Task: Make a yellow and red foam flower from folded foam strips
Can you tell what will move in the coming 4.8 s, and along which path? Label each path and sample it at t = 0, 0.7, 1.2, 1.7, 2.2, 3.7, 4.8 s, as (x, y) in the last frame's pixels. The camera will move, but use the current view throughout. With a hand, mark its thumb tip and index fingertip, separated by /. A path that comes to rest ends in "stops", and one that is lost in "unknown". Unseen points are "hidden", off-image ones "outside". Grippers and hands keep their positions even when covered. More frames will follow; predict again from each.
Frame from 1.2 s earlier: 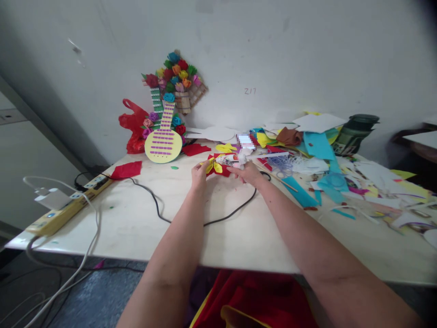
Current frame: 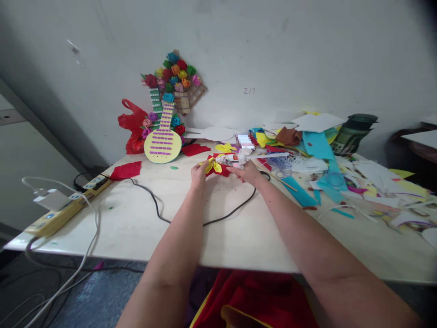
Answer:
yellow and red foam flower: (213, 165) (215, 162) (194, 155) (199, 152) (207, 154) (225, 169) (224, 171)
white hot glue gun: (236, 159) (248, 160) (235, 167) (216, 173) (203, 176) (194, 171) (194, 171)
left hand: (210, 160)/(209, 161) (209, 161)/(207, 159) (189, 157)/(187, 155) (192, 154)/(191, 151) (201, 154)/(200, 151) (220, 163)/(218, 157) (223, 165)/(218, 158)
right hand: (227, 169)/(234, 173) (243, 154)/(240, 163) (231, 172)/(231, 164) (220, 177)/(213, 169) (206, 175)/(201, 173) (232, 163)/(233, 165) (228, 167)/(227, 163)

